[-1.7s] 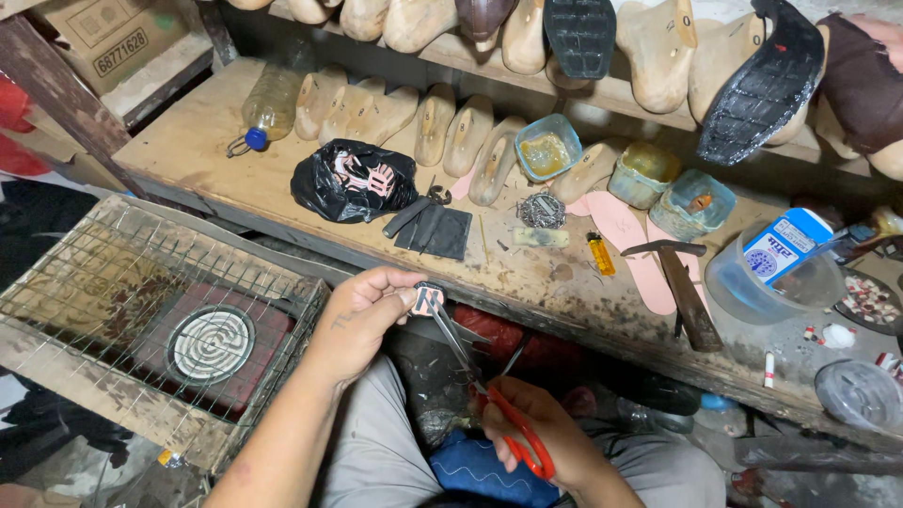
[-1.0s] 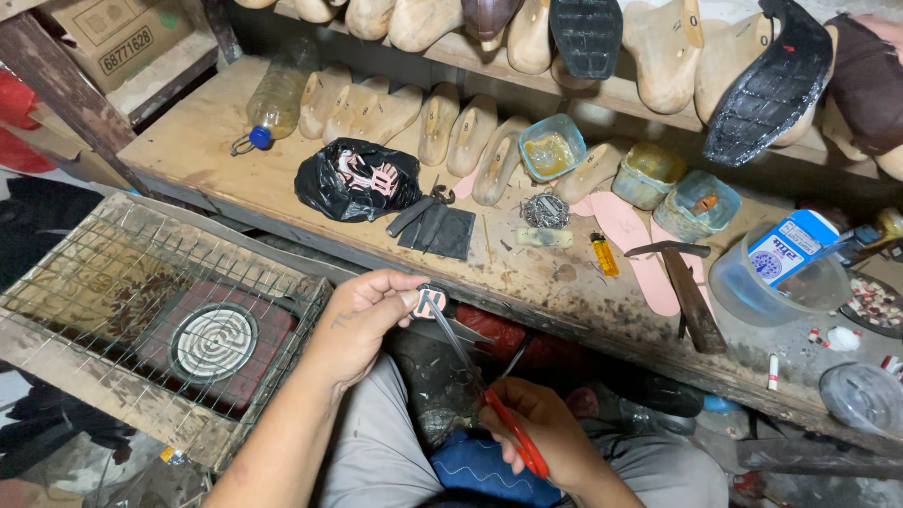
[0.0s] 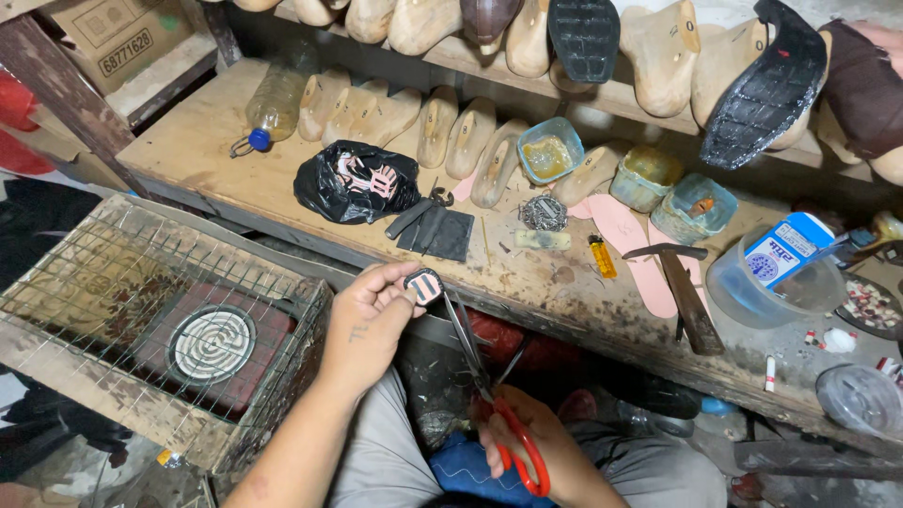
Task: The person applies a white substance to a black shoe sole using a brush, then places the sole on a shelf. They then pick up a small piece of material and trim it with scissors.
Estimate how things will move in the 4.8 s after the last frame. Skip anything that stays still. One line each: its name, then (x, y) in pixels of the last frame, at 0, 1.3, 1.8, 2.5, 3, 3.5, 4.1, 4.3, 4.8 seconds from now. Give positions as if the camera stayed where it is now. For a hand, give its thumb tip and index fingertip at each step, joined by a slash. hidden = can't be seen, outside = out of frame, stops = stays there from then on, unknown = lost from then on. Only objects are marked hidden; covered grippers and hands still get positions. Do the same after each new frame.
small pink and black striped piece: (423, 288) (438, 301) (437, 300) (436, 305) (436, 307) (434, 311) stops
left hand: (413, 292)/(418, 267) (422, 286)/(431, 294) (421, 287)/(432, 291) (419, 288)/(432, 295) (419, 290)/(433, 297) (421, 293)/(434, 301) (423, 295)/(436, 302) (424, 297)/(436, 305) (416, 309)/(424, 290)
right hand: (488, 417)/(479, 420) (509, 403)/(475, 423) (482, 417)/(502, 400) (490, 416)/(505, 404) (487, 421)/(497, 402) (490, 418)/(508, 406) (486, 418)/(509, 407) (489, 423)/(506, 408) (491, 418)/(514, 402)

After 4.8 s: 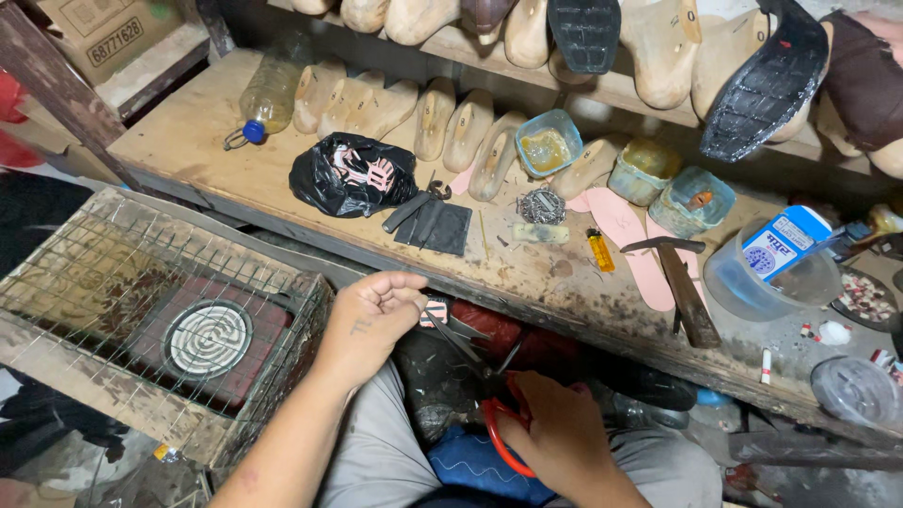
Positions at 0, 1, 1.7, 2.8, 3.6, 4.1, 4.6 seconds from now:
small pink and black striped piece: (435, 312) (441, 300) (445, 292) (448, 300) (450, 303) (449, 304) (438, 291)
left hand: (415, 303)/(423, 284) (420, 294)/(434, 298) (425, 294)/(433, 300) (430, 295)/(442, 295) (434, 299)/(442, 299) (434, 301)/(442, 302) (427, 298)/(431, 283)
right hand: (490, 412)/(513, 396) (505, 410)/(500, 414) (485, 405)/(487, 413) (489, 411)/(489, 425) (499, 411)/(497, 409) (497, 413)/(498, 411) (495, 421)/(494, 422)

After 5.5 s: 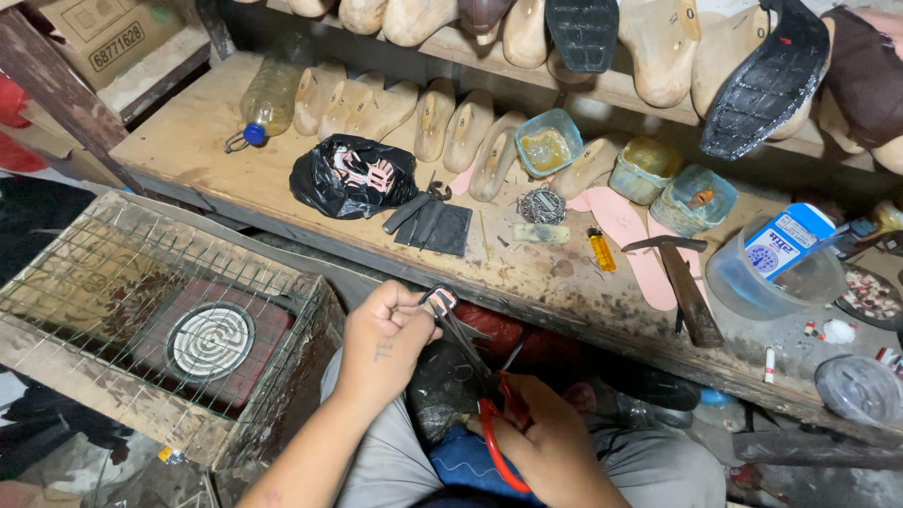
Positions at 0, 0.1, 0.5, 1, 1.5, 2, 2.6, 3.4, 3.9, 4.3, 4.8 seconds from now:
red-handled scissors: (488, 385) (488, 384) (490, 383) (490, 381) (490, 384) (490, 385) (492, 383) (499, 385) (495, 382) (495, 381) (543, 336)
small pink and black striped piece: (439, 302) (440, 301) (441, 299) (442, 295) (443, 302) (442, 305) (442, 304) (444, 297) (444, 304) (446, 307) (473, 318)
left hand: (429, 310)/(430, 311) (429, 310)/(430, 312) (425, 308)/(434, 287) (426, 298)/(439, 292) (424, 295)/(440, 302) (425, 299)/(440, 304) (424, 296)/(439, 303) (426, 301)/(437, 295) (426, 300)/(440, 300) (426, 299)/(441, 296) (453, 308)/(462, 313)
right hand: (481, 424)/(498, 383) (488, 419)/(502, 377) (494, 415)/(506, 373) (487, 419)/(508, 375) (489, 419)/(505, 377) (489, 422)/(499, 391) (491, 415)/(507, 383) (497, 420)/(510, 379) (497, 419)/(521, 372) (497, 420)/(518, 368) (499, 379)/(519, 342)

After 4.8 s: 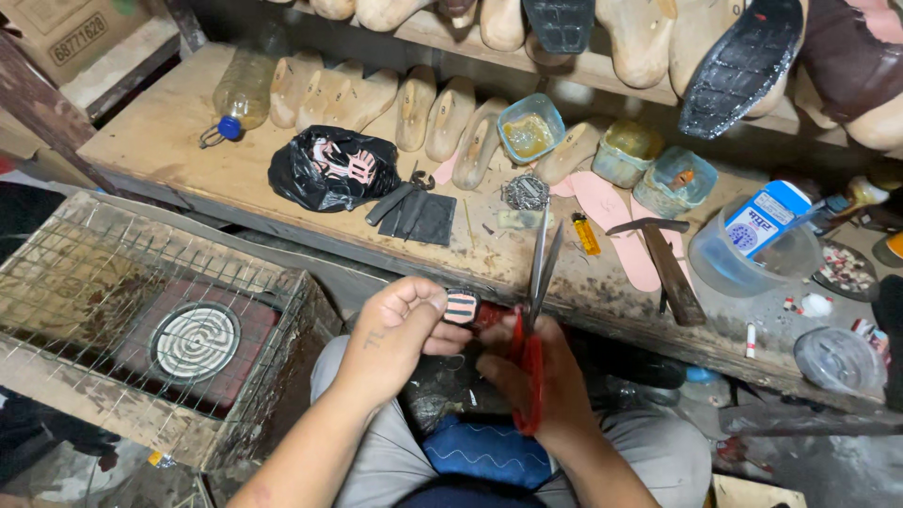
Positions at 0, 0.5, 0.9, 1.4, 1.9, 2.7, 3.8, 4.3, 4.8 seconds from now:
red-handled scissors: (531, 322) (504, 274) (489, 349) (496, 343) (495, 341) (494, 350) (492, 361) (492, 366) (494, 369)
small pink and black striped piece: (460, 306) (453, 307) (417, 270) (410, 274) (411, 279) (415, 289) (421, 295) (420, 301) (416, 283)
left hand: (439, 298)/(449, 302) (434, 281)/(437, 295) (393, 257)/(401, 269) (396, 265)/(403, 278) (396, 261)/(406, 278) (397, 272)/(409, 287) (398, 278)/(413, 296) (397, 283)/(415, 297) (392, 276)/(400, 276)
right hand: (488, 366)/(507, 329) (466, 323)/(484, 282) (482, 398)/(502, 343) (502, 382)/(522, 330) (504, 382)/(522, 332) (501, 391)/(509, 340) (492, 401)/(515, 375) (502, 401)/(506, 352) (511, 407)/(514, 353)

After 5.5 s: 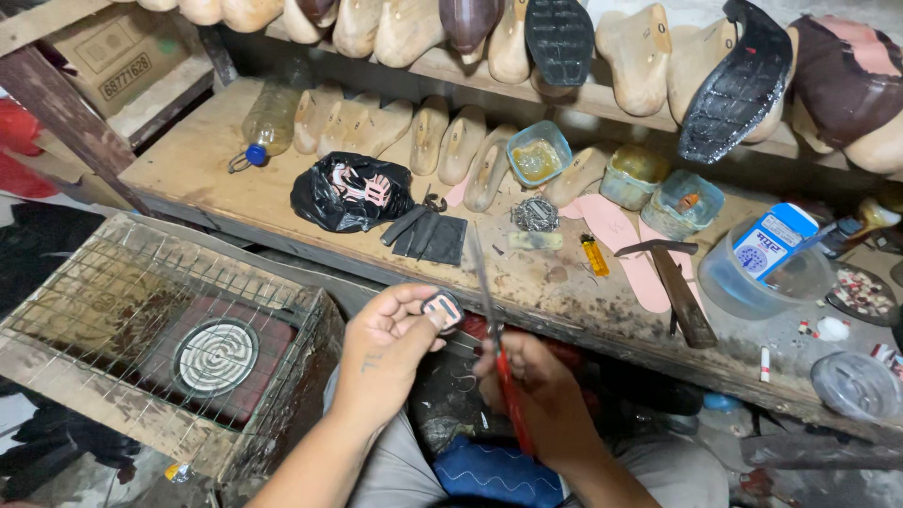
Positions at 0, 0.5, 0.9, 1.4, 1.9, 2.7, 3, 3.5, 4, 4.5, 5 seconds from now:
red-handled scissors: (497, 346) (470, 394) (467, 382) (472, 392) (474, 389) (473, 396) (472, 393) (472, 393) (470, 396) (477, 396) (475, 390)
small pink and black striped piece: (442, 310) (412, 294) (413, 299) (403, 296) (428, 294) (423, 298) (426, 299) (423, 300) (400, 289) (420, 304) (422, 309)
left hand: (438, 315)/(441, 293) (405, 305)/(404, 280) (403, 304)/(406, 286) (394, 298)/(385, 270) (414, 307)/(410, 281) (412, 310)/(414, 294) (413, 312)/(415, 291) (410, 310)/(412, 291) (393, 298)/(394, 281) (410, 310)/(412, 292) (412, 312)/(417, 293)
right hand: (484, 385)/(487, 352) (465, 429)/(474, 392) (473, 417)/(480, 371) (469, 429)/(473, 400) (478, 425)/(465, 409) (479, 425)/(471, 412) (479, 419)/(471, 409) (473, 421)/(471, 417) (467, 439)/(474, 406) (471, 433)/(479, 402) (474, 427)/(481, 389)

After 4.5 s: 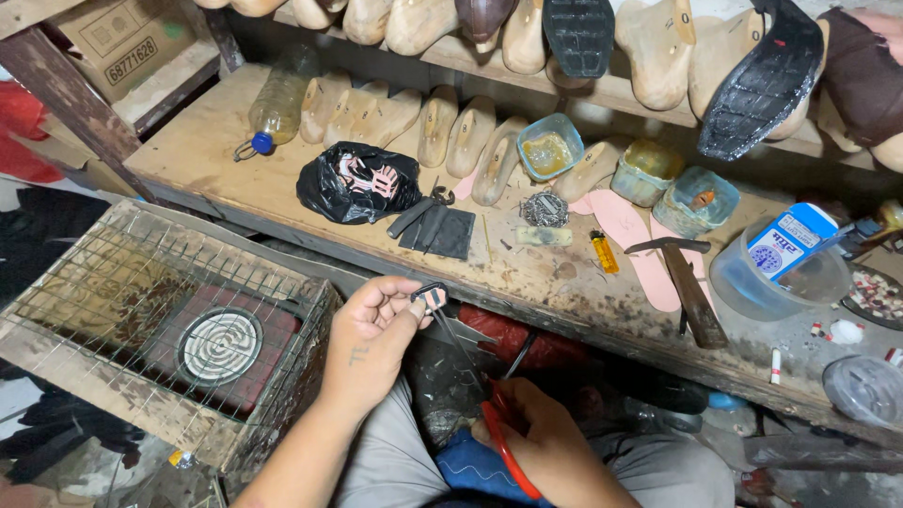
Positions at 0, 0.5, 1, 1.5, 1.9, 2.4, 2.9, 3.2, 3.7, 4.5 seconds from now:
small pink and black striped piece: (429, 299) (430, 304) (431, 303) (433, 303) (411, 287) (431, 298) (436, 295) (435, 294) (439, 299) (410, 291)
left hand: (419, 305)/(420, 287) (421, 307)/(425, 288) (424, 306)/(428, 290) (419, 309)/(424, 295) (405, 293)/(403, 274) (424, 307)/(423, 292) (425, 303)/(426, 295) (427, 306)/(424, 297) (426, 310)/(429, 293) (406, 300)/(402, 292)
right hand: (478, 430)/(486, 399) (481, 424)/(488, 385) (492, 420)/(493, 383) (489, 432)/(487, 389) (475, 441)/(485, 390) (490, 430)/(473, 412) (492, 427)/(474, 425) (484, 429)/(473, 426) (485, 425)/(474, 422) (490, 411)/(497, 388)

